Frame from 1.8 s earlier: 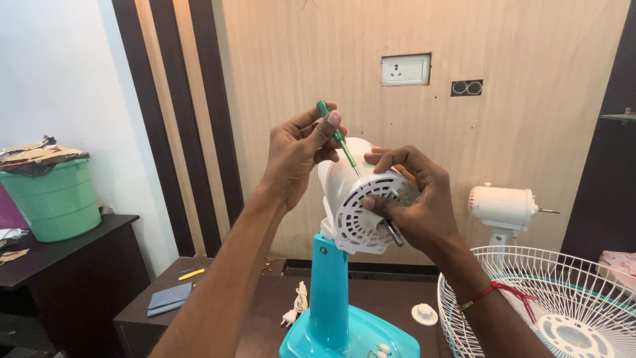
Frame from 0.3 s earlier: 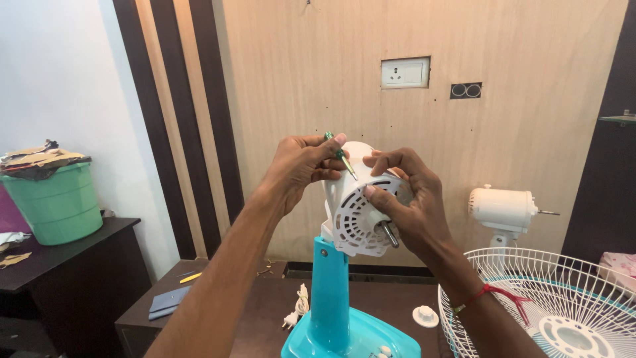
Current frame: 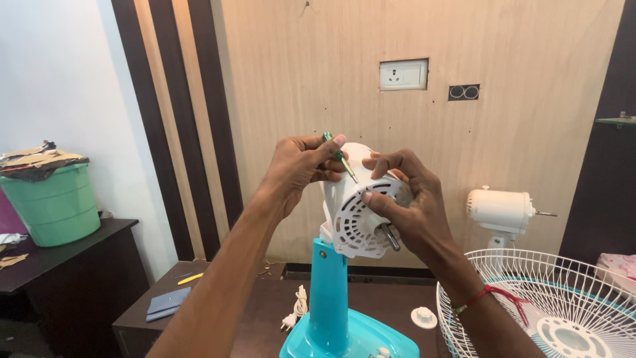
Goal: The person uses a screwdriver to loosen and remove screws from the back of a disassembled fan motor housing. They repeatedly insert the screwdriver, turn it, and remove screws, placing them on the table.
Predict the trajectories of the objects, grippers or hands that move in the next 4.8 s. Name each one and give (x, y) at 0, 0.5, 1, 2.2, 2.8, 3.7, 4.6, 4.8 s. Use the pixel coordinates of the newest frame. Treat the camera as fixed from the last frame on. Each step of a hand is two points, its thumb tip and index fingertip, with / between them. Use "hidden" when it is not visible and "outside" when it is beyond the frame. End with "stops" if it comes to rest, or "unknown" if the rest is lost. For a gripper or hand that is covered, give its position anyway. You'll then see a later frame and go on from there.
green-handled screwdriver: (340, 156) (338, 144) (334, 148) (295, 182) (279, 194) (290, 207) (294, 227) (298, 223)
left hand: (341, 139)/(343, 156) (340, 120)/(343, 127) (334, 127)/(335, 132) (275, 168)/(279, 165) (260, 181)/(261, 173) (273, 202)/(268, 196) (298, 238)/(297, 226) (301, 232)/(302, 221)
right hand: (367, 196)/(377, 178) (367, 196)/(376, 179) (366, 197)/(377, 178) (350, 193)/(354, 177) (347, 232)/(368, 164) (346, 241)/(381, 171) (354, 235)/(392, 165) (357, 245)/(399, 165)

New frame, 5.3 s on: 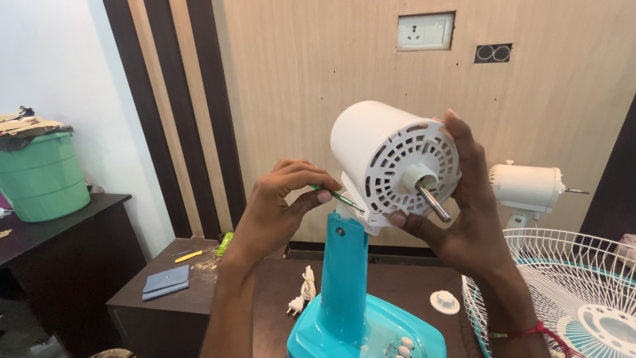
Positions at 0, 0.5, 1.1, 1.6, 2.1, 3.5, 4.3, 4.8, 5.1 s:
green-handled screwdriver: (333, 194) (340, 196) (334, 199) (324, 200) (344, 199) (341, 195) (330, 193) (303, 173) (310, 171)
left hand: (332, 200)/(338, 186) (335, 205)/(343, 186) (330, 204)/(337, 187) (322, 207)/(328, 190) (337, 201)/(346, 187) (337, 200)/(342, 184) (318, 194)/(331, 183) (301, 179)/(303, 167) (308, 174)/(309, 157)
right hand: (388, 223)/(451, 117) (365, 240)/(457, 115) (365, 228)/(449, 114) (364, 228)/(442, 116) (367, 231)/(438, 118) (359, 228)/(438, 117) (360, 229)/(437, 115) (359, 235)/(436, 119) (371, 231)/(435, 118)

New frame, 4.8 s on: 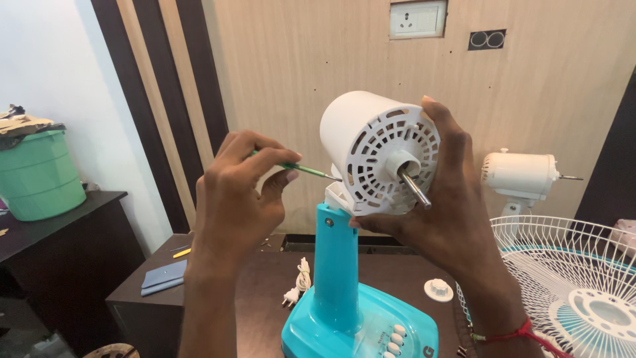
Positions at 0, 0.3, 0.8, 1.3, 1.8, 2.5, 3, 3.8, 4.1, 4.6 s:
green-handled screwdriver: (295, 166) (301, 163) (327, 161) (403, 192) (493, 207) (463, 273) (443, 265) (438, 269) (430, 269) (423, 268)
white motor housing of the turquoise table fan: (379, 152) (385, 153) (391, 159) (391, 148) (392, 160) (390, 158) (388, 157) (385, 153) stops
left hand: (293, 172)/(295, 160) (300, 166)/(300, 148) (327, 167)/(331, 151) (411, 221)/(401, 178) (404, 244)/(376, 124) (402, 224)/(371, 118) (406, 222)/(367, 121) (407, 222)/(364, 125) (404, 221)/(361, 128) (407, 216)/(358, 125)
right hand: (353, 227)/(428, 106) (365, 223)/(428, 106) (403, 219)/(428, 160) (454, 178)/(453, 170) (486, 169)/(468, 160) (432, 263)/(428, 246) (443, 269)/(449, 252) (432, 269)/(446, 257) (425, 261)/(442, 245) (419, 271)/(439, 244)

